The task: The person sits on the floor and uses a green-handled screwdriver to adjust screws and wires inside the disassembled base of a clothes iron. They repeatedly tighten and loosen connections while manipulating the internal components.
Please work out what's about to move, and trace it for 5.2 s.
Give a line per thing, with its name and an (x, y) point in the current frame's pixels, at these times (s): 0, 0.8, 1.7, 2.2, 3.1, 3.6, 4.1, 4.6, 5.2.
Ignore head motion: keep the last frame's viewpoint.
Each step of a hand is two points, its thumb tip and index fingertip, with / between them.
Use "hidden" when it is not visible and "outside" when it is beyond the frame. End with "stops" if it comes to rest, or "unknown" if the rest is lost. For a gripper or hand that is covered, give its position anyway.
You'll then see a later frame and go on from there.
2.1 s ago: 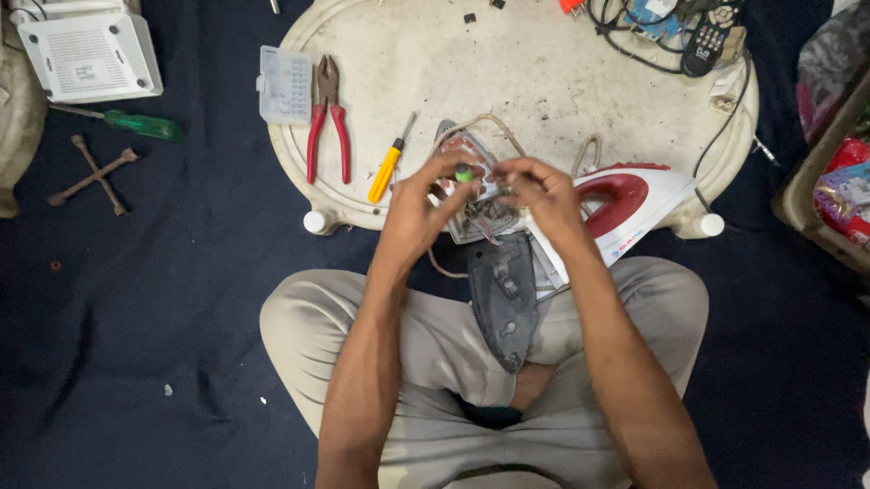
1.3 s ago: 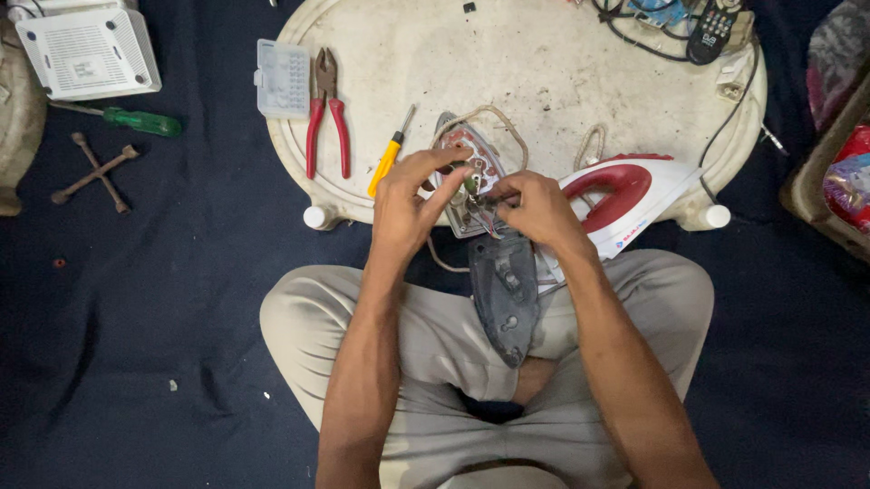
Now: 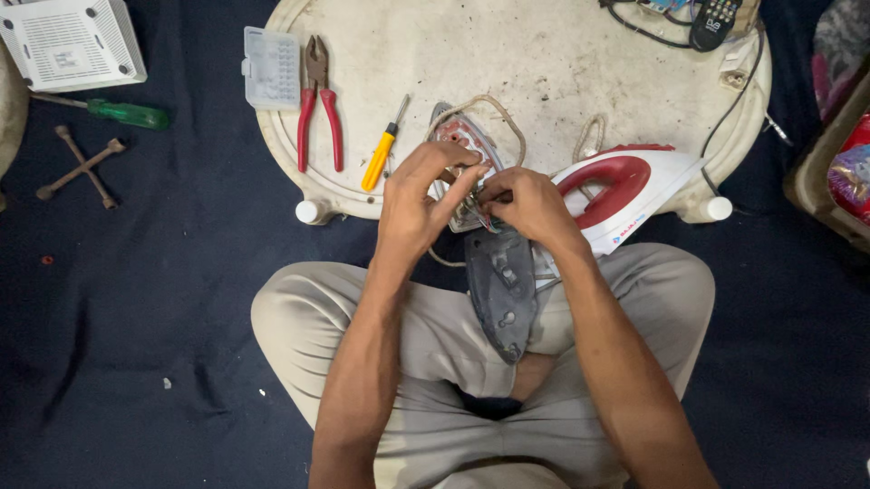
lime green screwdriver: (474, 181) (483, 176) (488, 189) (484, 184) (477, 175) (463, 163) (445, 167) (422, 163) (397, 194)
left hand: (477, 175)/(471, 155) (489, 185)/(485, 164) (498, 196)/(495, 171) (491, 193)/(491, 171) (485, 183)/(476, 154) (475, 168)/(461, 142) (437, 147)/(421, 134) (395, 144)/(388, 142) (373, 159)/(390, 149)
right hand: (491, 207)/(485, 196) (487, 203)/(493, 185) (489, 208)/(483, 181) (487, 211)/(490, 192) (480, 201)/(483, 185) (477, 203)/(479, 173) (482, 208)/(480, 188) stops

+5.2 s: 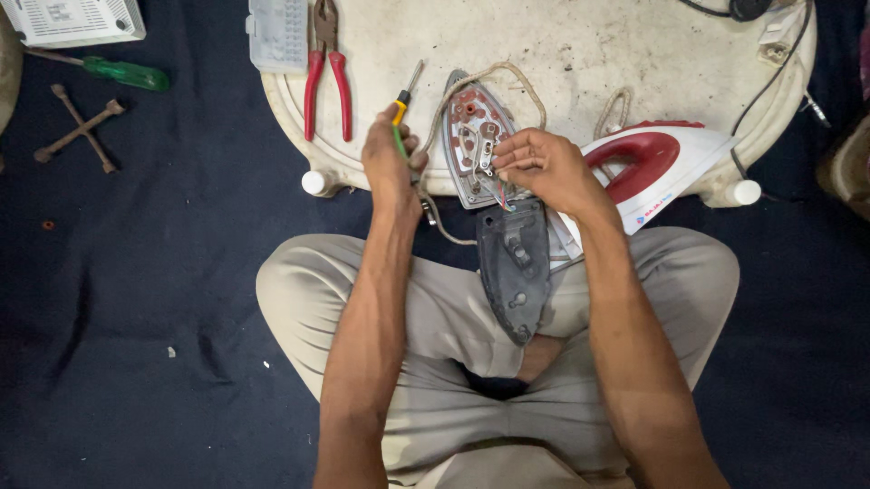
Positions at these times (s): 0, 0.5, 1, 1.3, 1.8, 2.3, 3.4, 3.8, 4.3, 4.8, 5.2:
lime green screwdriver: (405, 155) (466, 171) (471, 174) (469, 173) (465, 173) (463, 173) (412, 151) (419, 157) (418, 156) (421, 131) (448, 113)
left hand: (380, 116)/(398, 105) (492, 180)/(479, 168) (496, 175)/(486, 165) (493, 172)/(483, 164) (490, 175)/(478, 169) (487, 178)/(484, 167) (433, 151)/(428, 146) (426, 159)/(420, 154) (426, 161)/(417, 158) (419, 98)/(430, 76) (472, 113)/(463, 73)
right hand: (502, 176)/(498, 153) (503, 177)/(498, 153) (500, 170)/(501, 147) (501, 171)/(500, 148) (498, 176)/(494, 150) (500, 162)/(511, 136) (489, 181)/(490, 152) (488, 190)/(493, 177) (492, 184)/(496, 174) (506, 155)/(504, 140) (491, 166)/(490, 154)

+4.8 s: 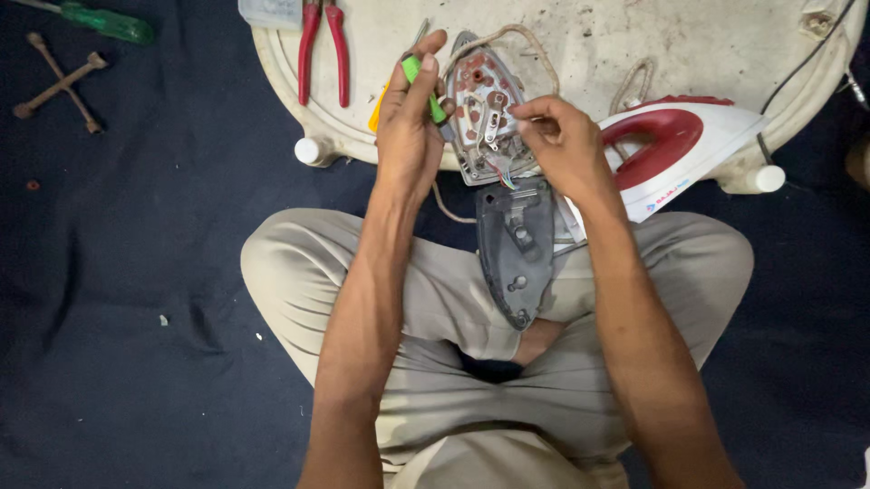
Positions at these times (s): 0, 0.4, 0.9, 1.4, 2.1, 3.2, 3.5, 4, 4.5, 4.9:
lime green screwdriver: (428, 98) (459, 77) (500, 96) (576, 64) (579, 65) (640, 73) (628, 83) (639, 81) stops
metal iron soleplate with wiring: (485, 110) (485, 110) (485, 110) (485, 110) (492, 106) (510, 83) (523, 71) (524, 52) stops
dark gray inner iron cover: (515, 250) (515, 250) (515, 250) (515, 250) (515, 250) (536, 217) (535, 196) (529, 173) stops
red and white iron housing: (669, 149) (669, 149) (669, 149) (669, 149) (669, 149) (670, 169) stops
beige iron power cord with plug: (514, 27) (514, 27) (514, 27) (514, 27) (514, 27) (459, 41) (467, 28) (463, 26) (459, 36) (459, 36)
left hand: (427, 60)/(440, 36) (486, 78)/(478, 32) (528, 108)/(525, 71) (470, 130)/(468, 128) (518, 154)/(511, 142) (516, 123)/(522, 110) (518, 112)/(525, 101) stops
right hand: (518, 127)/(517, 111) (502, 138)/(502, 125) (527, 138)/(524, 121) (538, 130)/(543, 118) (540, 123)/(540, 111) (564, 102)/(563, 84) (564, 98)/(564, 81) (564, 92)/(568, 69) (559, 96)/(561, 75) (558, 96)/(559, 73)

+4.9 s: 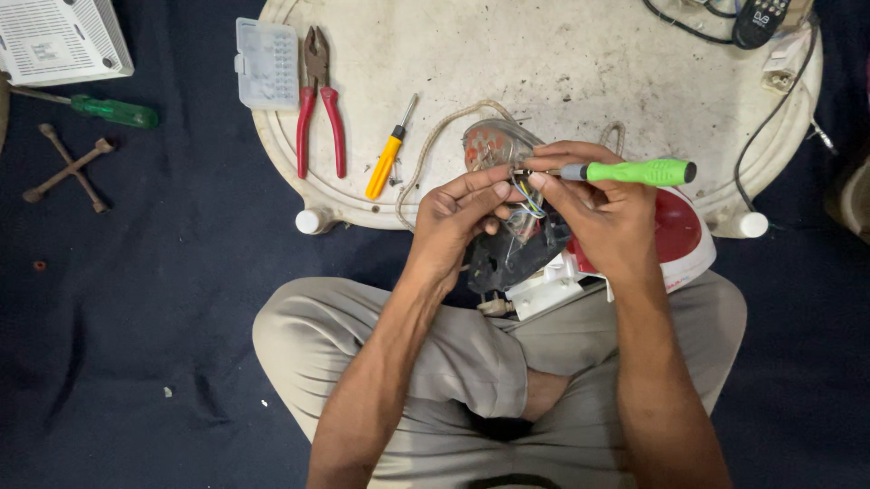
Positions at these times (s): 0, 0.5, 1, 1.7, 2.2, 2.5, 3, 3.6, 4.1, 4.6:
lime green screwdriver: (614, 173) (602, 155) (595, 151) (588, 147) (582, 162) (569, 144) (547, 130) (544, 89) (523, 81) (570, 143)
metal iron soleplate with wiring: (499, 156) (495, 159) (493, 165) (489, 165) (491, 165) (490, 165) (484, 161) (494, 182) (498, 181) (506, 170)
dark gray inner iron cover: (514, 255) (518, 256) (517, 261) (508, 258) (509, 258) (508, 255) (512, 255) (540, 259) (544, 259) (537, 250)
red and white iron housing: (661, 240) (663, 239) (665, 244) (655, 247) (652, 248) (650, 245) (651, 239) (658, 234) (660, 228) (667, 221)
left hand: (504, 191)/(513, 175) (497, 189)/(506, 175) (493, 190)/(503, 175) (490, 190)/(500, 175) (491, 192)/(502, 176) (488, 191)/(499, 172) (484, 182)/(493, 175) (500, 188)/(515, 185) (483, 181)/(503, 180) (458, 159)/(498, 169)
right hand: (539, 181)/(538, 161) (527, 174)/(532, 162) (521, 174)/(523, 161) (518, 175)/(521, 157) (510, 178)/(526, 157) (506, 171)/(522, 155) (498, 171)/(515, 137) (510, 169)/(525, 157) (504, 170)/(518, 151) (514, 180)/(522, 163)

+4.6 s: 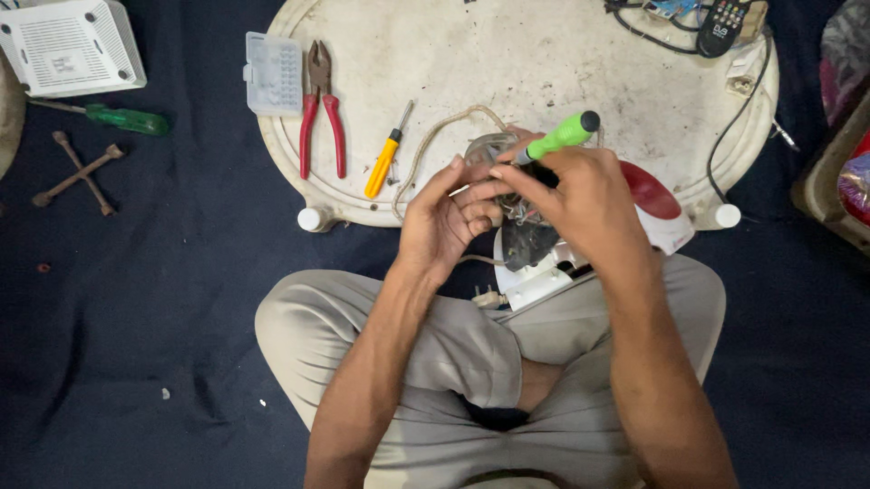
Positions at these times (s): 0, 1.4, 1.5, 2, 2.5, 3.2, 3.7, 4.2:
lime green screwdriver: (552, 141) (514, 120) (514, 119) (503, 138) (496, 150) (486, 144) (490, 158) (476, 154)
dark gray inner iron cover: (526, 239) (525, 236) (526, 238) (531, 236) (533, 232) (535, 228) stops
red and white iron housing: (642, 209) (633, 205) (634, 203) (636, 201) (623, 194) (618, 191) (624, 186) (625, 184)
beige iron power cord with plug: (440, 125) (482, 261) stops
left hand: (453, 162)/(489, 171) (514, 142)/(506, 95) (510, 144)/(501, 101) (507, 161)/(490, 95) (508, 160)/(498, 121) (497, 148)/(486, 105) (509, 156)/(486, 136) (493, 163)/(476, 128)
right hand: (503, 175)/(510, 161) (490, 175)/(500, 161) (489, 192)/(491, 154) (497, 184)/(486, 152) (492, 181)/(488, 143) stops

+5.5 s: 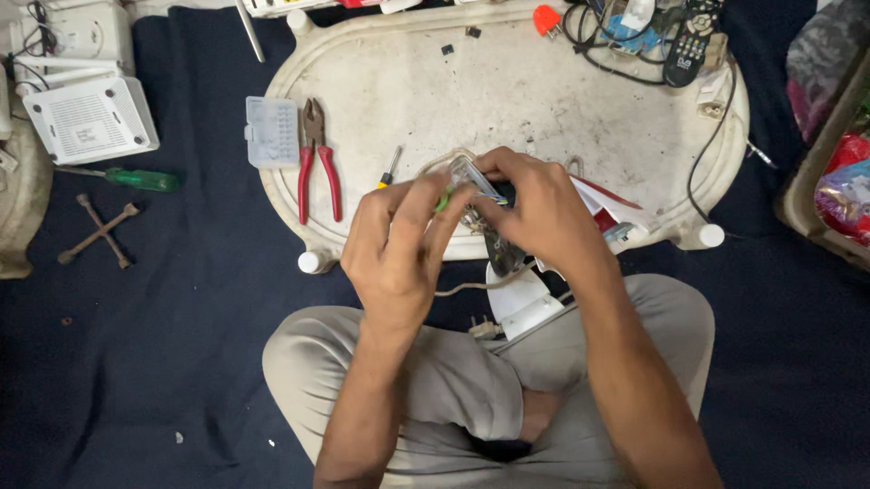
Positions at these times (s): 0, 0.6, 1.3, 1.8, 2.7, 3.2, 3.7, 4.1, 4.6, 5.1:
lime green screwdriver: (442, 202) (472, 182) (451, 173) (471, 187) (457, 183) (456, 185) (460, 189) (456, 187) stops
metal iron soleplate with wiring: (473, 190) (484, 205) (473, 208) (489, 218) (472, 223) stops
red and white iron housing: (600, 217) (598, 216) (594, 219) (621, 223) (605, 228) stops
left hand: (464, 194)/(433, 173) (475, 192)/(472, 146) (462, 186)/(452, 144) (480, 201)/(463, 150) (467, 191)/(449, 153) (470, 193)/(448, 150) (469, 198)/(449, 163) (466, 195)/(443, 160) (458, 197)/(442, 148) (462, 198)/(441, 153)
right hand: (473, 197)/(477, 166) (476, 210)/(471, 169) (472, 217)/(470, 186) (503, 218)/(497, 191) (482, 221)/(473, 172) (478, 223)/(471, 185) (477, 223)/(468, 186) (476, 223)/(469, 185) (477, 225)/(463, 172) (477, 224)/(463, 172)

